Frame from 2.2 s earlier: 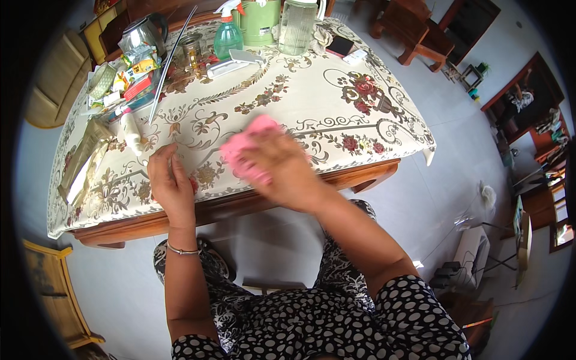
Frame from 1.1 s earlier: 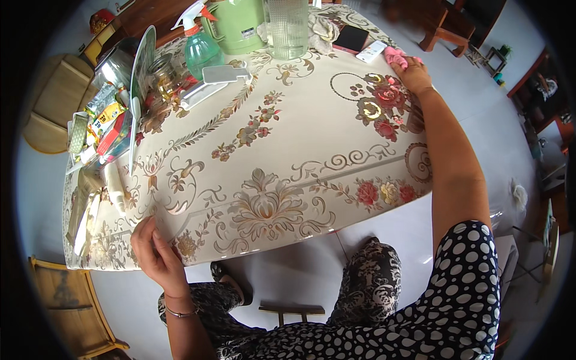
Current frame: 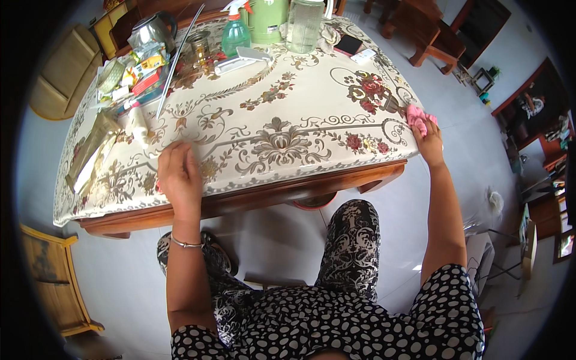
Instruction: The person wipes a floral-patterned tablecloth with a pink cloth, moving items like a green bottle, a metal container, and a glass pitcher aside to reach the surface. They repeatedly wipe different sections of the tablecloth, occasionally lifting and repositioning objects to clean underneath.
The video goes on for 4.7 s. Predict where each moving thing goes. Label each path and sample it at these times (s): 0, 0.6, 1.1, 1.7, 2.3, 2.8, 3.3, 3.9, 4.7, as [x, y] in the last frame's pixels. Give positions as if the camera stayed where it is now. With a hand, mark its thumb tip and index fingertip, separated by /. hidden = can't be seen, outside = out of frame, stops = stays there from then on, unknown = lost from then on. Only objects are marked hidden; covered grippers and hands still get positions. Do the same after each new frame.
pink cloth: [419, 119] [266, 122] [285, 86] [419, 103] [327, 59] [236, 113] [368, 91] [416, 140] [182, 178]
left hand: [189, 153]/[189, 145] [186, 152]/[186, 143] [200, 160]/[201, 147] [284, 239]/[293, 229] [288, 252]/[297, 241] [290, 240]/[292, 237] [288, 225]/[288, 224] [289, 240]/[289, 239] [290, 221]/[293, 211]
right hand: [413, 128]/[422, 119] [263, 144]/[258, 125] [282, 99]/[281, 88] [410, 108]/[423, 104] [316, 65]/[328, 56] [238, 135]/[230, 119] [361, 100]/[370, 88] [408, 153]/[416, 139] [191, 201]/[172, 197]

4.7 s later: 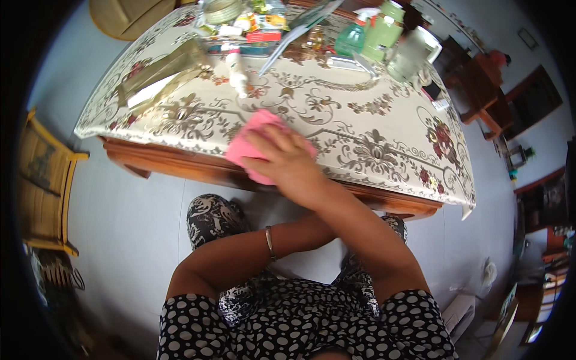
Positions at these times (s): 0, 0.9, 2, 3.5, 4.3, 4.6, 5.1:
pink cloth: [266, 147] [430, 189] [351, 166] [429, 155] [396, 115] [459, 166] [401, 144]
left hand: [349, 224]/[352, 216] [325, 237]/[325, 237] [327, 242]/[327, 241] [324, 249]/[328, 245] [316, 234]/[318, 228] [320, 236]/[322, 231] [325, 246]/[328, 241]
right hand: [266, 173]/[246, 161] [426, 206]/[427, 201] [352, 196]/[345, 185] [418, 163]/[428, 149] [386, 122]/[394, 112] [450, 165]/[461, 161] [393, 154]/[399, 142]

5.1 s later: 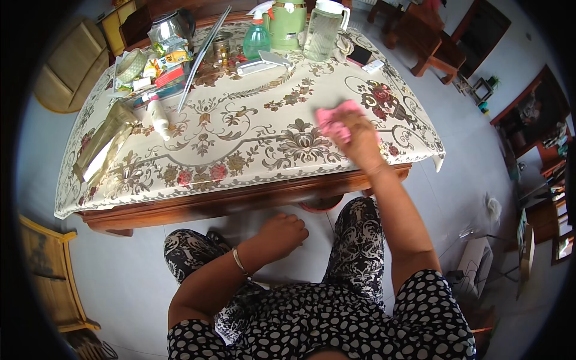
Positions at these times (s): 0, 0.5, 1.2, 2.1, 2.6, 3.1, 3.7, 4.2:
pink cloth: [338, 121] [324, 120] [334, 125] [338, 132] [337, 130] [407, 124] [315, 88] [282, 61]
white phone stand: [263, 62] [263, 62] [262, 63] [346, 66] stops
left hand: [297, 244]/[298, 238] [288, 189]/[289, 178] [248, 75]/[241, 62] [332, 76]/[327, 63] [332, 72]/[331, 56] [307, 250]/[318, 233] [285, 254]/[286, 245] [279, 251]/[279, 248]
right hand: [332, 133]/[335, 119] [315, 138]/[322, 115] [316, 139]/[326, 116] [324, 146]/[327, 125] [325, 145]/[329, 126] [395, 128]/[410, 119] [306, 103]/[312, 82] [276, 71]/[280, 57]

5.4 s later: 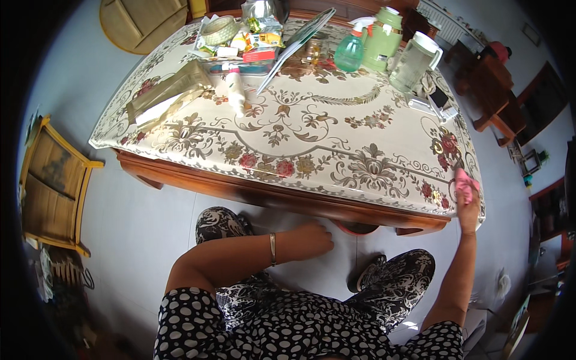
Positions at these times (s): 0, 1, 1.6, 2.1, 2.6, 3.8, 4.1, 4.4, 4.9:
pink cloth: [465, 186] [326, 157] [325, 161] [323, 165] [322, 173] [323, 167] stops
small white bottle: [236, 91] [236, 91] [238, 91] [372, 73] [380, 71] [385, 61] stops
gold foil pouch: [169, 94] [169, 94] [169, 94] [169, 94] [169, 94] [176, 88] [164, 91] [178, 62] [385, 91]
left hand: [319, 248]/[320, 246] [248, 100]/[228, 90] [236, 95]/[226, 95] [353, 62]/[366, 61] [377, 57]/[386, 60] [169, 110]/[161, 100] [154, 103]/[149, 102] [146, 82]/[150, 74] [360, 83]/[372, 80]
right hand: [460, 190]/[468, 182] [317, 180]/[318, 149] [312, 182]/[312, 155] [313, 185]/[312, 161] [306, 193]/[304, 165] [321, 185]/[313, 162] [322, 186]/[312, 163] [321, 185]/[313, 162] [311, 187]/[305, 163]

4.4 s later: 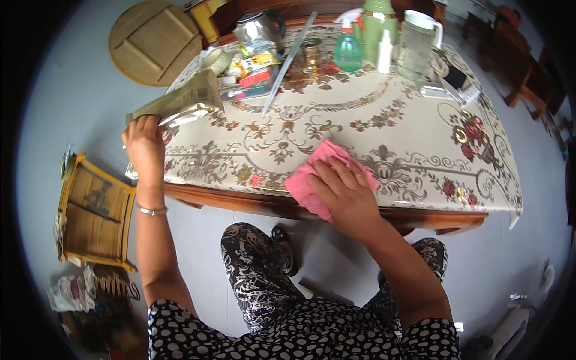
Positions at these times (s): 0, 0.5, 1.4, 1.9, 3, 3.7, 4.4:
pink cloth: [328, 179] [330, 181] [337, 186] [341, 189] [472, 154] [349, 89] [307, 87]
gold foil pouch: [180, 103] [378, 86] [471, 97] [465, 93] stops
left hand: [156, 126]/[158, 120] [346, 85]/[356, 79] [465, 95]/[470, 93] [460, 110]/[478, 91] [322, 253]/[328, 250] [319, 273]/[321, 270] [325, 264]/[325, 262]
right hand: [328, 197]/[316, 175] [319, 200]/[309, 177] [322, 206]/[312, 187] [311, 201]/[306, 179] [457, 161]/[471, 147] [341, 98]/[350, 82] [297, 95]/[304, 79]

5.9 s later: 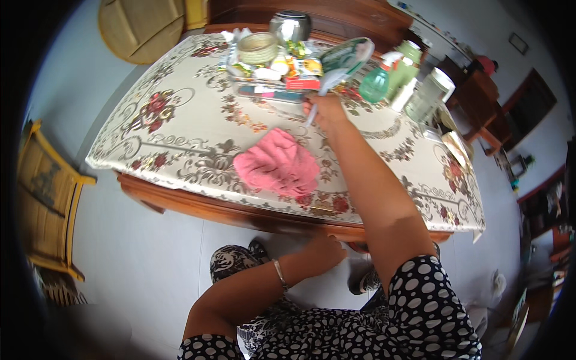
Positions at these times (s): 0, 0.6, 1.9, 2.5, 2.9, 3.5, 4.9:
pink cloth: [277, 164] [277, 164] [277, 164] [269, 138] [340, 118] [461, 199] [442, 177]
green and white hand fan: [345, 58] [454, 66] [453, 121] [458, 129] stops
left hand: [334, 260]/[331, 258] [326, 261]/[329, 252] [327, 260]/[330, 252] [330, 251]/[337, 244] [325, 257]/[324, 250] [322, 255]/[324, 248] [321, 262]/[325, 250]
right hand: [307, 96]/[307, 95] [426, 112]/[425, 110] [455, 139]/[466, 129] [247, 163]/[239, 140] [323, 124]/[325, 112] [454, 199]/[461, 195] [433, 179]/[438, 171]

